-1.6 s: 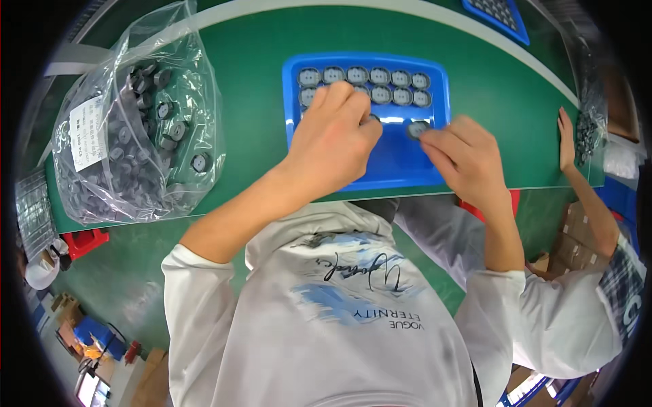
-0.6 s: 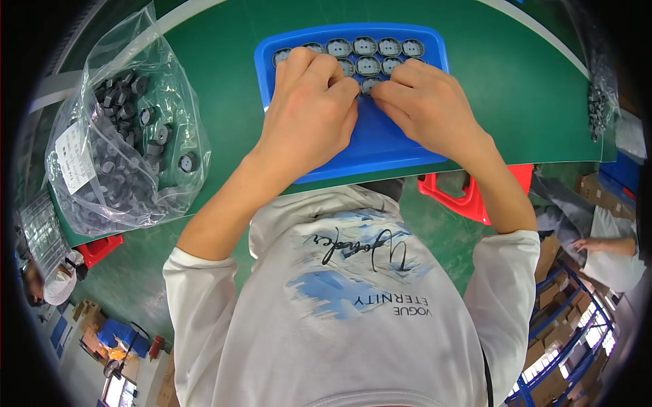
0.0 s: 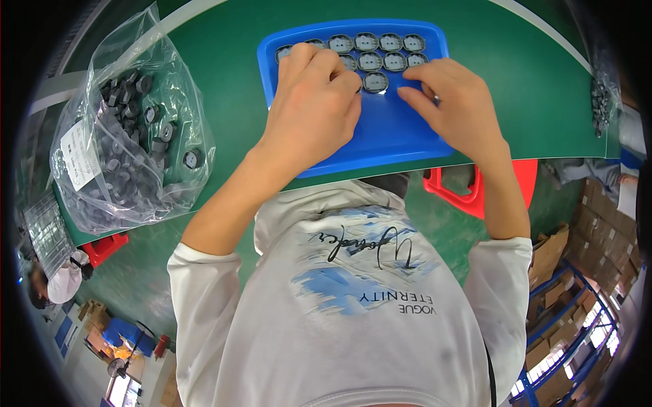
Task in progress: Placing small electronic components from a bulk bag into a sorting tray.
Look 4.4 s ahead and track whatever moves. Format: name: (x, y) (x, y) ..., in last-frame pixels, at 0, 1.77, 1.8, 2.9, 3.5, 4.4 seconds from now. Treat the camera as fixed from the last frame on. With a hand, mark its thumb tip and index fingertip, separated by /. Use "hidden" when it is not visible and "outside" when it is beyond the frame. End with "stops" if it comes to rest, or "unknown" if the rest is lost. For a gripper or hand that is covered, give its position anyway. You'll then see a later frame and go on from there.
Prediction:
round gray component: (193, 159) (193, 159) (193, 159) (191, 141) (262, 112) (402, 85)
round gray component: hidden hidden hidden (476, 91) (464, 82) (420, 85)
left hand: (352, 97)/(353, 89) (330, 144)/(341, 128) (329, 144)/(340, 127) (191, 156)/(188, 145) (390, 137)/(395, 125) (387, 97)/(393, 84)
right hand: (406, 90)/(410, 73) (506, 79)/(488, 63) (500, 77)/(485, 63) (478, 106)/(480, 93) (472, 97)/(471, 89) (429, 95)/(432, 90)

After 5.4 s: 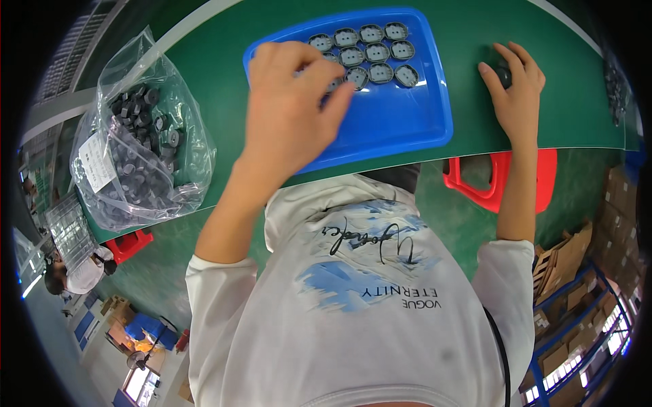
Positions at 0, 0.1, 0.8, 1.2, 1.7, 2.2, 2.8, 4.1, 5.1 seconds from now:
round gray component: hidden hidden hidden hidden hidden hidden hidden (238, 119) (222, 120)
round gray component: hidden hidden (507, 67) (507, 67) (507, 67) (507, 67) (507, 67) hidden (500, 82)
left hand: (345, 90)/(336, 77) (356, 92)/(346, 78) (355, 93)/(361, 87) (353, 93)/(359, 83) (353, 90)/(356, 82) (353, 91)/(354, 84) (230, 108)/(224, 105) (243, 126)/(232, 115) (216, 132)/(212, 122)
right hand: (483, 64)/(493, 47) (485, 66)/(494, 49) (394, 83)/(393, 73) (391, 83)/(391, 77) (391, 85)/(390, 75) (420, 84)/(416, 73) (419, 84)/(413, 75) (530, 66)/(522, 54) (502, 90)/(501, 80)

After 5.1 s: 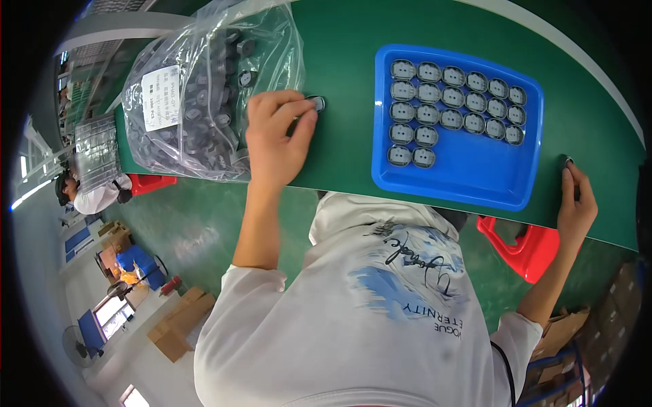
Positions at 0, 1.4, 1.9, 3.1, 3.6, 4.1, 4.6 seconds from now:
round gray component: (317, 104) (330, 117) (327, 112) (354, 120) (348, 113) stops
round gray component: (566, 162) (564, 155) (565, 165) hidden (563, 153) stops
left hand: (306, 114)/(305, 102) (320, 128)/(326, 113) (327, 128)/(325, 114) (356, 132)/(351, 120) (352, 125)/(349, 114) (351, 129)/(347, 116) (352, 134)/(349, 117)
right hand: (566, 171)/(568, 161) (565, 164)/(568, 155) (544, 174)/(550, 168) (561, 162)/(562, 165) (563, 165)/(568, 154) (566, 158)/(568, 148) (569, 167)/(567, 150)

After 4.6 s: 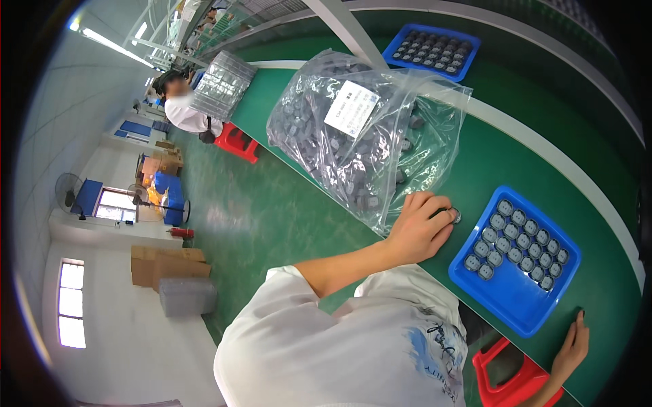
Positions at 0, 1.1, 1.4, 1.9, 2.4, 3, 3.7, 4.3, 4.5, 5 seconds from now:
round gray component: (454, 216) (441, 208) (446, 212) (454, 214) (508, 271) (506, 267) stops
round gray component: (580, 312) (571, 315) (572, 317) (576, 321) (576, 318) (537, 299) (518, 275) stops
round gray component: hidden (574, 343) (574, 343) (574, 343) (574, 343) (574, 343) (574, 343) (574, 343) (574, 343) (569, 314)
left hand: (448, 229)/(455, 216) (426, 211)/(435, 205) (431, 215)/(438, 209) (439, 221)/(445, 217) (496, 275)/(499, 274) (496, 272)/(504, 270) (485, 259)/(497, 251) (418, 160)/(414, 152) (441, 159)/(436, 155) (432, 158)/(430, 145)
right hand: (576, 327)/(581, 313) (565, 328)/(574, 319) (565, 327)/(574, 318) (571, 329)/(579, 318) (573, 331)/(578, 324) (539, 310)/(542, 306) (539, 290)/(545, 279) (585, 307)/(586, 300) (579, 306)/(581, 302) (567, 318)/(574, 315)

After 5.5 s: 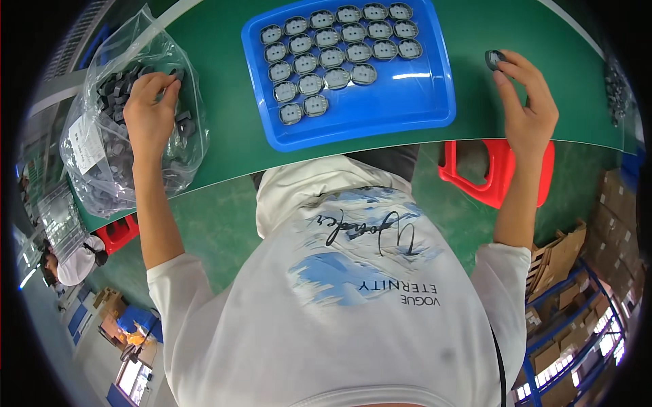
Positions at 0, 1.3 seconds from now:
round gray component: (494, 60) (416, 70)
round gray component: (177, 75) (394, 73)
left hand: (174, 84)/(170, 77) (379, 86)/(389, 70)
right hand: (499, 71)/(500, 61) (419, 85)/(418, 79)

